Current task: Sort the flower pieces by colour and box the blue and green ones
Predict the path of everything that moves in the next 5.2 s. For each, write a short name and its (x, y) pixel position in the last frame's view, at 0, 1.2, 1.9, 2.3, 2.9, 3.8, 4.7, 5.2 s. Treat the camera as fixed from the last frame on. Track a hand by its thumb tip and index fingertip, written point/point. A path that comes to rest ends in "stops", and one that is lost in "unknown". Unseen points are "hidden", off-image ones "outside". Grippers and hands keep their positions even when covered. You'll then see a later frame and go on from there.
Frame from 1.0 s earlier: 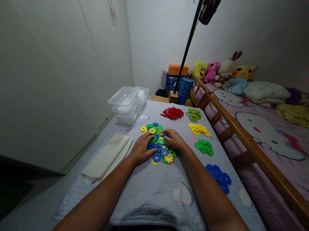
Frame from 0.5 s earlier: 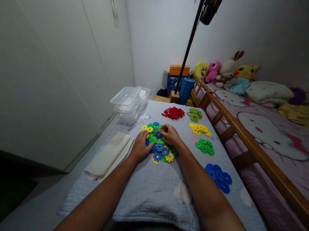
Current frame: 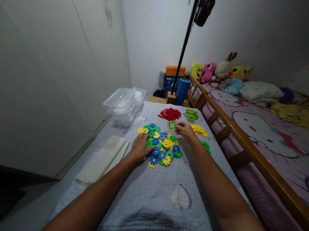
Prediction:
lime green lattice piece: (172, 126) (195, 118) hidden hidden hidden hidden hidden hidden
lime green lattice piece: hidden hidden hidden hidden hidden (167, 138) (189, 119) (195, 115)
left hand: (153, 146)/(149, 136) (150, 139)/(150, 135) (148, 138)/(151, 136) (143, 137)/(147, 131) (145, 137)/(146, 130) (148, 141)/(147, 132) (151, 132)/(150, 126) (151, 132)/(149, 126)
right hand: (174, 126)/(177, 125) (199, 111)/(200, 111) (158, 152)/(159, 139) (167, 142)/(164, 136) (164, 145)/(161, 138) (165, 140)/(162, 135) (189, 117)/(194, 117) (196, 111)/(198, 110)

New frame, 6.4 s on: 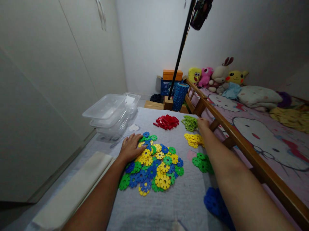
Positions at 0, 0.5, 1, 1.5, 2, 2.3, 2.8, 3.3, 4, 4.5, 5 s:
green flower piece: hidden hidden hidden hidden hidden hidden hidden hidden hidden (174, 156) (203, 158)
left hand: (145, 146)/(144, 137) (144, 146)/(143, 137) (144, 147)/(143, 137) (153, 149)/(152, 139) (154, 155)/(160, 146) (160, 146)/(158, 138) (157, 166)/(162, 152) (141, 193)/(142, 158) (150, 161)/(148, 148) (146, 158)/(145, 151) (146, 159)/(145, 151)
right hand: (197, 120)/(197, 119) (195, 122)/(193, 121) (177, 131)/(175, 131) (171, 156)/(169, 149) (174, 154)/(171, 149) (176, 153)/(172, 149) (173, 156)/(168, 150) (172, 155)/(168, 151) (168, 158)/(166, 152) (176, 154)/(174, 152) (207, 158)/(204, 156)

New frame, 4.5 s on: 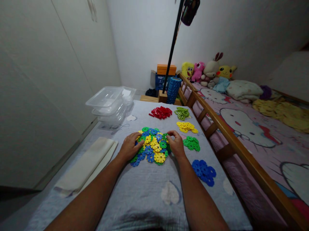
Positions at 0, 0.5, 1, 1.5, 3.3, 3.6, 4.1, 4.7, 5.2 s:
green flower piece: (167, 137) (192, 139) (191, 139) hidden hidden hidden hidden hidden hidden
yellow flower piece: hidden (169, 140) (169, 140) (168, 141) hidden (194, 130) (194, 130) hidden hidden
blue flower piece: hidden hidden hidden hidden (171, 141) (171, 141) (172, 141) (193, 145) (205, 165)
right hand: (168, 136)/(167, 134) (194, 139)/(192, 138) (194, 137)/(193, 134) (170, 142)/(169, 139) unknown

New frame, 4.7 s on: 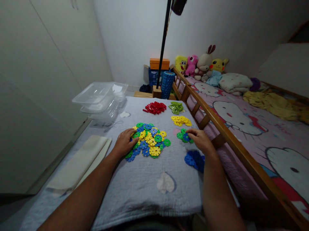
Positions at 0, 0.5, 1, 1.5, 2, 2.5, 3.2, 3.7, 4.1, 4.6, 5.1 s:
blue flower piece: (186, 137) (198, 155) hidden hidden hidden hidden hidden hidden hidden hidden hidden
green flower piece: (167, 142) (167, 142) (167, 142) (167, 143) (189, 133) (188, 134) hidden hidden hidden hidden hidden
green flower piece: (158, 139) (158, 139) (158, 139) (158, 139) (158, 139) (158, 139) (158, 138) (162, 136) (179, 131) (183, 133) hidden
right hand: (187, 135)/(184, 134) (200, 154)/(199, 154) (188, 145)/(185, 144) (170, 145)/(166, 140) (193, 134)/(192, 133) (192, 134)/(191, 134) (158, 142)/(156, 138) (163, 137)/(160, 136) (181, 132)/(178, 130) (185, 135)/(183, 134) (167, 138)/(161, 132)

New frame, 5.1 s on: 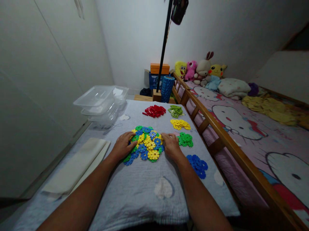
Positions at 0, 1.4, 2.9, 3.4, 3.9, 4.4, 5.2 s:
yellow flower piece: (161, 137) (174, 122) hidden hidden hidden hidden hidden
blue flower piece: (157, 142) (157, 142) (156, 142) (156, 142) (164, 138) (192, 158) hidden
right hand: (166, 142)/(160, 135) (177, 121)/(174, 120) (158, 143)/(157, 140) (157, 143)/(159, 141) (167, 136)/(167, 136) (194, 155)/(193, 155) (162, 153)/(160, 148)

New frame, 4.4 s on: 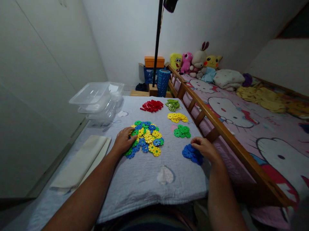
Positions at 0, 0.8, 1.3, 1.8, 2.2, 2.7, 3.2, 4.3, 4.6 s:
blue flower piece: (156, 142) (156, 142) (159, 141) (194, 143) (194, 148) hidden hidden hidden hidden
green flower piece: hidden hidden hidden (161, 145) (161, 145) (161, 145) (162, 145) (177, 131) hidden
right hand: (192, 145)/(191, 145) (162, 145)/(159, 141) (162, 140)/(159, 141) (196, 141)/(194, 141) (197, 145)/(195, 146) (190, 142)/(187, 142) (163, 147)/(160, 143) (177, 130)/(175, 130) (160, 136)/(159, 136)

